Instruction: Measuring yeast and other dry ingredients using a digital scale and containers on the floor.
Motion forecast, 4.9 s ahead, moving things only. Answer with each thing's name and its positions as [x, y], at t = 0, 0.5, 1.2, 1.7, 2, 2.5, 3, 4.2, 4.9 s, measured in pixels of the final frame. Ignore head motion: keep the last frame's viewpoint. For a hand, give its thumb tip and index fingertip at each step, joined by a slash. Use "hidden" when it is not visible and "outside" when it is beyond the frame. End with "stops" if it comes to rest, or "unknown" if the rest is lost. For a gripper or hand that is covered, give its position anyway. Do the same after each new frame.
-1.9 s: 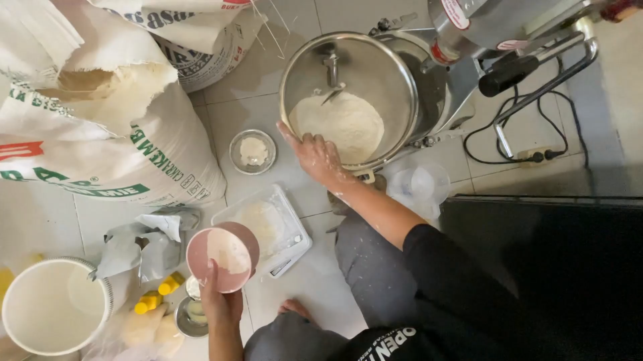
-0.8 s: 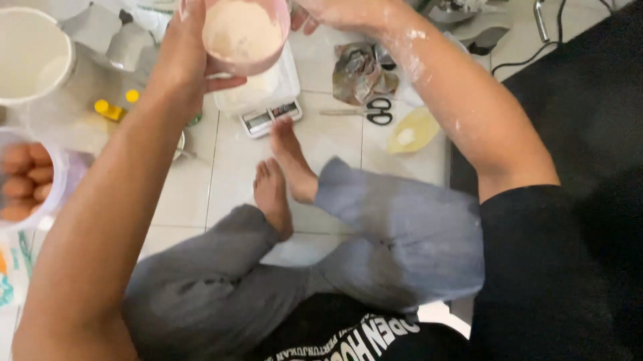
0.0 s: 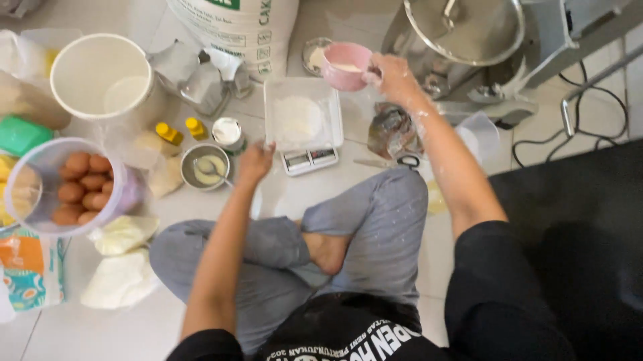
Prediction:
pink bowl of flour: [347, 66] [327, 47] [343, 90] stops
white and gold Mauri-pan yeast bag: [227, 68] [227, 68] [227, 68] [227, 68] [227, 68] [227, 68] [227, 68] [252, 103] [290, 71]
left hand: [272, 146]/[264, 145] [264, 144]/[260, 149] [256, 141]/[248, 147] [261, 174]/[294, 165] [280, 162]/[322, 157] [228, 155]/[238, 150] [170, 165]/[189, 155] [237, 101]/[224, 100] [253, 65]/[249, 46]
right hand: [367, 77]/[372, 72] [333, 58]/[337, 55] [340, 112]/[353, 99] [242, 215]/[233, 189] [296, 169]/[293, 148] [328, 128]/[330, 111] [232, 89]/[217, 61] [289, 64]/[270, 63] [327, 94]/[327, 89]

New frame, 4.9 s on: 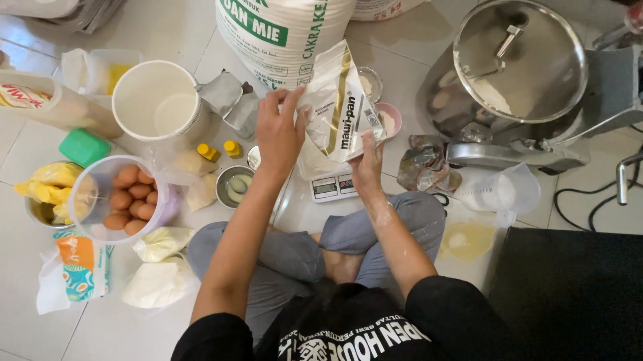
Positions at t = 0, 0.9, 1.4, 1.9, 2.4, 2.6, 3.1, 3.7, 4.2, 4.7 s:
white and gold Mauri-pan yeast bag: [339, 105] [344, 104] [367, 117] [341, 125] [363, 128] [371, 129] [384, 121] [355, 123] [296, 191] [318, 210]
left hand: [306, 104]/[304, 87] [313, 100]/[306, 101] [295, 125]/[291, 118] [293, 160]/[293, 151] [293, 160]/[291, 151] [294, 160]/[292, 151] [287, 150]/[284, 141] [322, 162]/[301, 138] [295, 212]/[282, 190] [307, 222]/[302, 205]
right hand: [373, 129]/[372, 120] [382, 123]/[384, 108] [402, 120]/[410, 109] [341, 134]/[351, 109] [384, 121]/[401, 107] [400, 130]/[409, 119] [413, 129]/[405, 125] [371, 146]/[384, 133] [309, 206]/[323, 184] [351, 192]/[338, 166]

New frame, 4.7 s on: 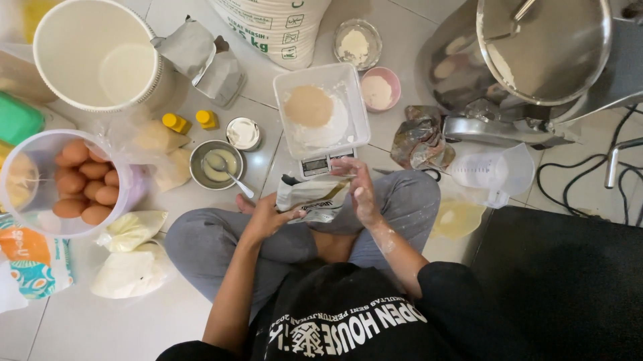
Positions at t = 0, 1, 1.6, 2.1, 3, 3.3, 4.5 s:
white and gold Mauri-pan yeast bag: [313, 198] [284, 188] [288, 189] [311, 150] [321, 139] [323, 140] [296, 118]
left hand: [305, 215]/[298, 195] [248, 180]/[259, 175] [247, 167]/[256, 171] [261, 136]/[268, 130] [275, 121]/[280, 122] [278, 123]/[284, 124] [250, 104]/[252, 107]
right hand: [362, 190]/[342, 156] [339, 123]/[344, 108] [308, 116]/[312, 121] [329, 97]/[331, 90] [339, 96]/[341, 87] [344, 106]/[346, 88] [310, 118]/[316, 112]

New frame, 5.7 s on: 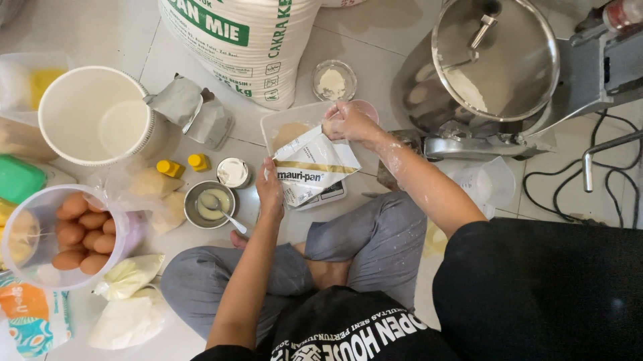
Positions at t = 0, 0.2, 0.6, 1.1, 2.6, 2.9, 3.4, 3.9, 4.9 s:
white and gold Mauri-pan yeast bag: [311, 165] [312, 166] [311, 165] [302, 148] [302, 163] [304, 164] [310, 166] [293, 151] [287, 156]
left hand: [268, 156]/[276, 158] [268, 157]/[276, 158] [267, 155]/[272, 158] [259, 143]/[268, 149] [258, 154]/[265, 155] [262, 155]/[270, 158] [269, 158]/[277, 159] [252, 144]/[259, 148] [244, 148]/[251, 153]
right hand: [331, 129]/[325, 117] [329, 134]/[326, 119] [332, 129]/[328, 122] [340, 147]/[338, 142] [314, 130]/[314, 121] [314, 124]/[313, 118] [324, 133]/[326, 109] [327, 135]/[326, 130] [318, 140]/[317, 136]

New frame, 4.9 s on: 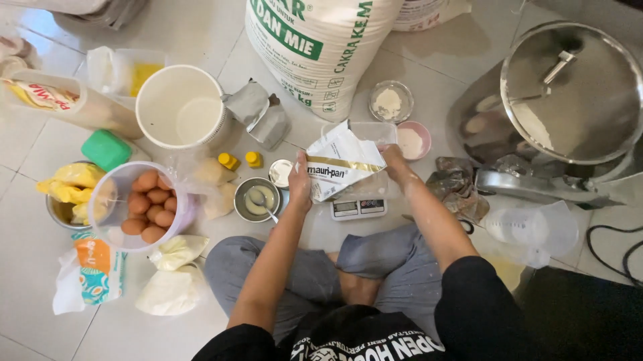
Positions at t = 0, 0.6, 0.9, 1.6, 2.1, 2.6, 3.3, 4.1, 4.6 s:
white and gold Mauri-pan yeast bag: [340, 162] [348, 171] [349, 171] [353, 173] [355, 171] [354, 174] [336, 159] [333, 162] [342, 170]
left hand: [302, 150]/[306, 156] [311, 158]/[318, 165] [313, 158]/[320, 165] [316, 157]/[319, 164] [314, 158]/[318, 161] [314, 160]/[318, 163] [298, 151]/[306, 158] [296, 154]/[303, 160] [305, 158]/[308, 165]
right hand: [370, 151]/[369, 148] [365, 138]/[366, 129] [364, 136]/[364, 129] [379, 134]/[375, 121] [376, 135]/[379, 114] [367, 143]/[373, 116] [356, 175]/[355, 167] [352, 170]/[358, 172] [363, 138]/[365, 131]

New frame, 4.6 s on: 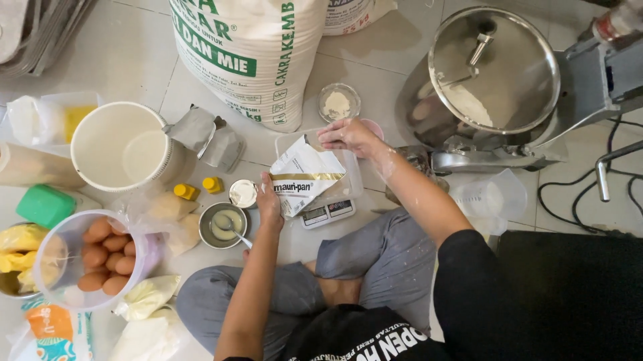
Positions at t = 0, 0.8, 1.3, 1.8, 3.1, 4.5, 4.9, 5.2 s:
white and gold Mauri-pan yeast bag: [304, 175] [315, 178] [315, 176] [308, 166] [305, 172] [319, 178] stops
left hand: [265, 170]/[271, 175] [274, 170]/[278, 175] [275, 170]/[280, 173] [267, 163]/[276, 168] [265, 164]/[272, 174] [278, 172]/[283, 174] stops
right hand: [320, 141]/[321, 134] [326, 140]/[324, 126] [327, 142]/[323, 130] [339, 165]/[340, 157] [326, 155]/[333, 148] [325, 144]/[325, 134] stops

